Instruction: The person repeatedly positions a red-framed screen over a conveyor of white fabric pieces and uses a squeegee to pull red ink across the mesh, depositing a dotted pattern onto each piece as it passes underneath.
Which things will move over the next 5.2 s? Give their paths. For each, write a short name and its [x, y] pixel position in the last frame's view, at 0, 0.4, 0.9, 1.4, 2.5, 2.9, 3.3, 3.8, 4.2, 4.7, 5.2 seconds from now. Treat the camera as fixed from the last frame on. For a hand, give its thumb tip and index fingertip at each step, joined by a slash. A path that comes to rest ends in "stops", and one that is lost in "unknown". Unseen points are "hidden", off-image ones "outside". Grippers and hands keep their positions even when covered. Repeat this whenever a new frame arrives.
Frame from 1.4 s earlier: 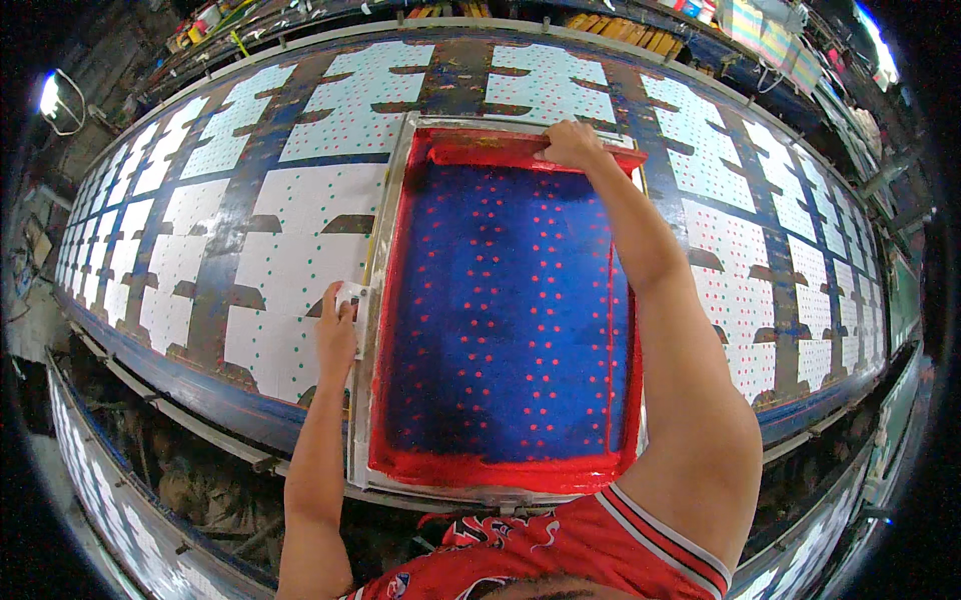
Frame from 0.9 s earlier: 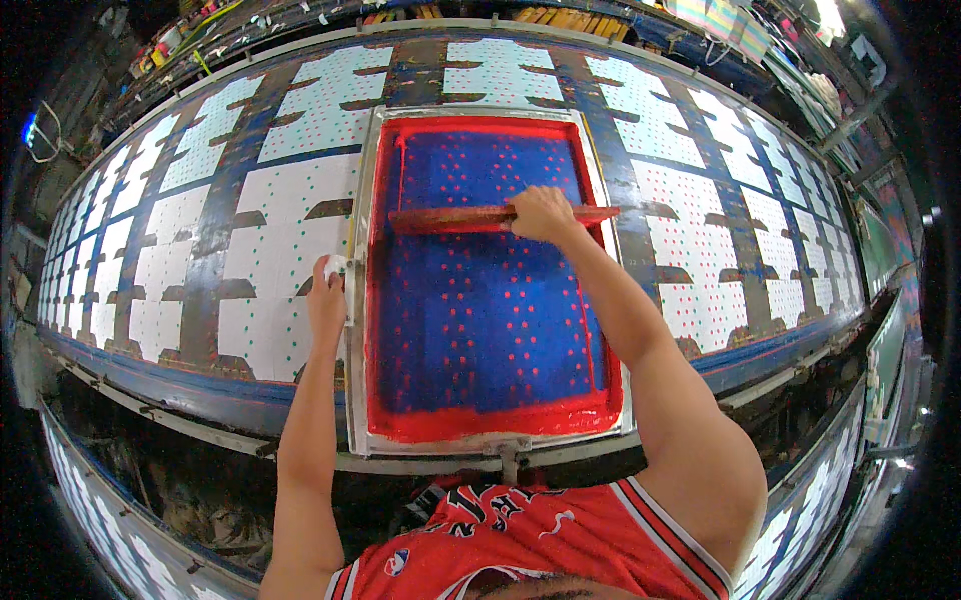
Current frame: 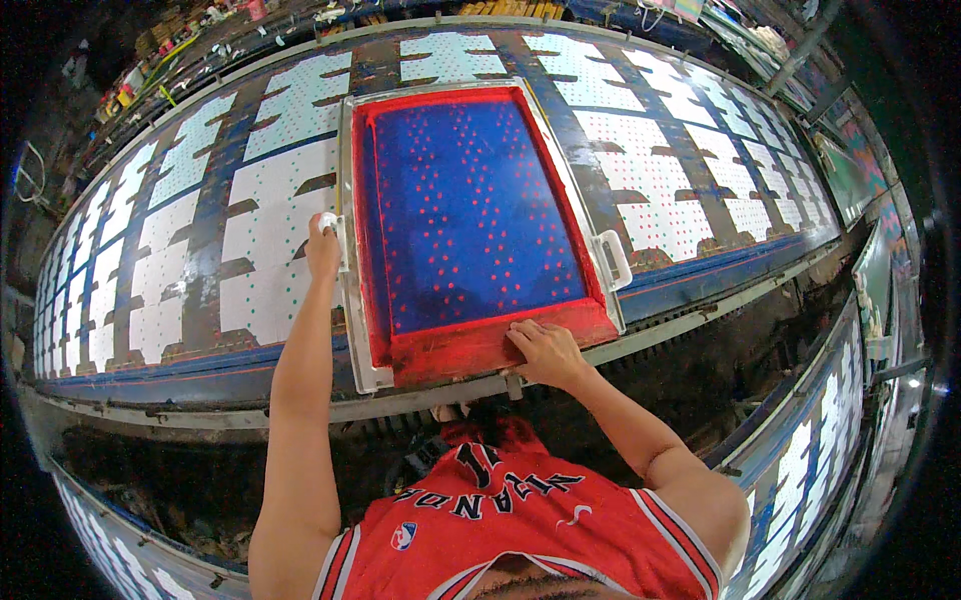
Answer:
red-edged printing screen with blue mesh: [468, 214] [467, 212] [456, 201] [306, 205] [254, 250] [264, 251] [267, 251] [267, 254] [287, 251] [276, 253] [275, 258]
red ink-stained wooden squeegee: [503, 342] [293, 379] [293, 379] [293, 379] [293, 379] [293, 379] [293, 379] [293, 379] [298, 377] [301, 363] [303, 366]
left hand: [327, 226]/[318, 214] [325, 232]/[318, 219] [319, 217]/[311, 207] [193, 219]/[187, 207] [167, 277]/[166, 265] [176, 279]/[175, 267] [179, 279]/[176, 267] [183, 275]/[181, 265] [188, 273]/[185, 260] stops
right hand: [509, 362]/[510, 331] [613, 246]/[625, 241] [604, 234]/[619, 238] [473, 221]/[486, 221] [347, 291]/[392, 273] [358, 298]/[406, 275] [365, 302]/[410, 275] [371, 309]/[406, 272] [292, 412]/[276, 375] [277, 375]/[275, 356] [275, 383]/[278, 372]

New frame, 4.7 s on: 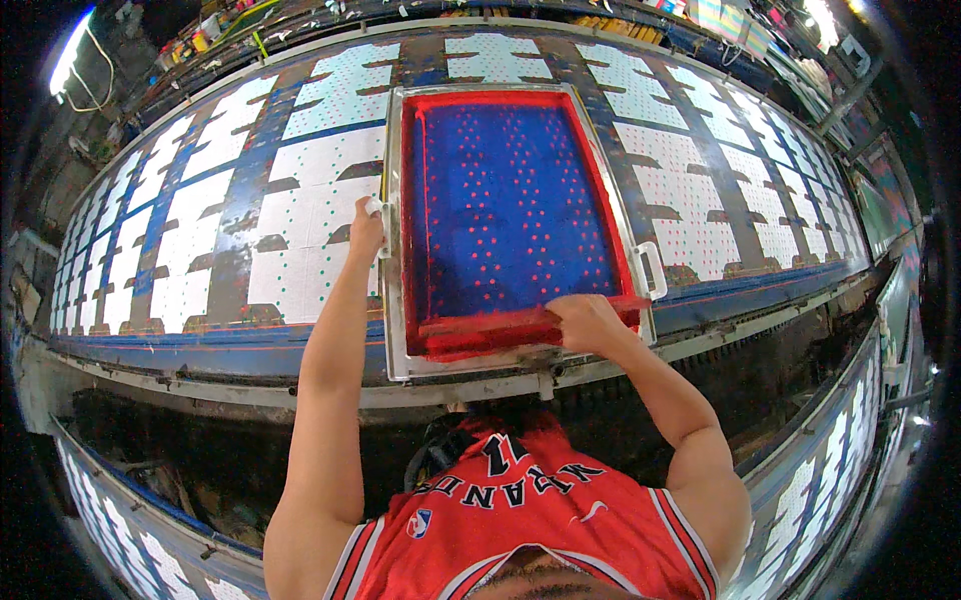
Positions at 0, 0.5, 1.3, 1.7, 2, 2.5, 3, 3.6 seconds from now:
red ink-stained wooden squeegee: [530, 327] [533, 330] [515, 191] [498, 120] [496, 103] [496, 104] [516, 185] [536, 340]
right hand: [562, 331]/[554, 312] [557, 340]/[556, 329] [522, 189]/[522, 179] [494, 120]/[503, 114] [498, 101]/[500, 95] [496, 101]/[500, 93] [516, 181]/[520, 174] [549, 353]/[548, 338]

